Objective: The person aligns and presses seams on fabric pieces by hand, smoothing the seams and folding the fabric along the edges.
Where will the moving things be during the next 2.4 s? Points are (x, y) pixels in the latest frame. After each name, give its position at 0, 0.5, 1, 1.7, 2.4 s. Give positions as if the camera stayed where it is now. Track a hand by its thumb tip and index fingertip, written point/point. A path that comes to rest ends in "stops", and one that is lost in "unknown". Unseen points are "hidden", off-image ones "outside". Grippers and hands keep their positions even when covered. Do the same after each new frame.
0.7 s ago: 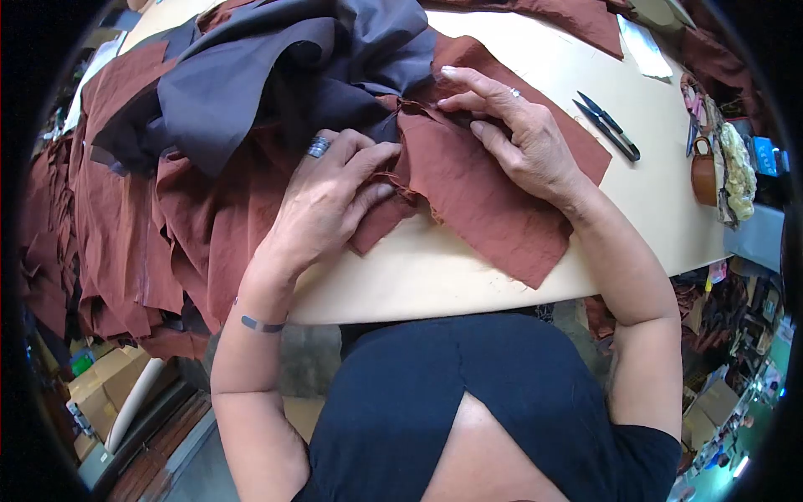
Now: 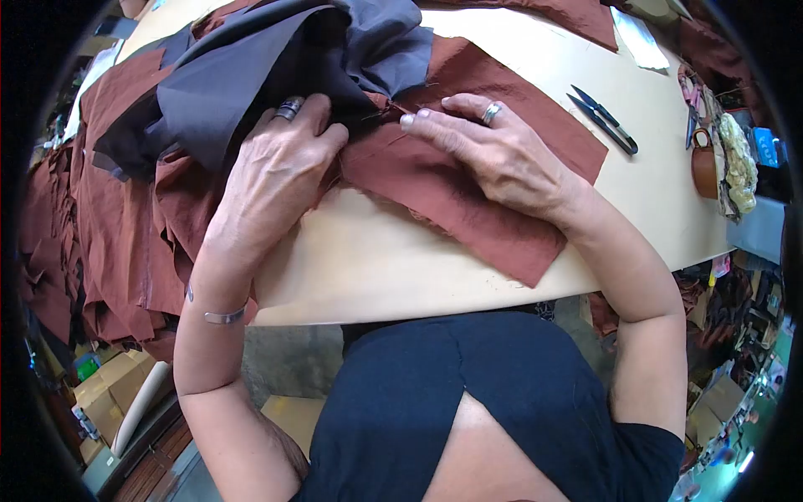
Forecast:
left hand: (315, 148)/(343, 124) (373, 105)/(363, 81) (364, 84)/(365, 75) (355, 82)/(371, 68) (369, 71)/(382, 65)
right hand: (454, 148)/(406, 119) (443, 153)/(412, 131) (445, 159)/(414, 139) (443, 160)/(411, 136) (441, 155)/(406, 127)

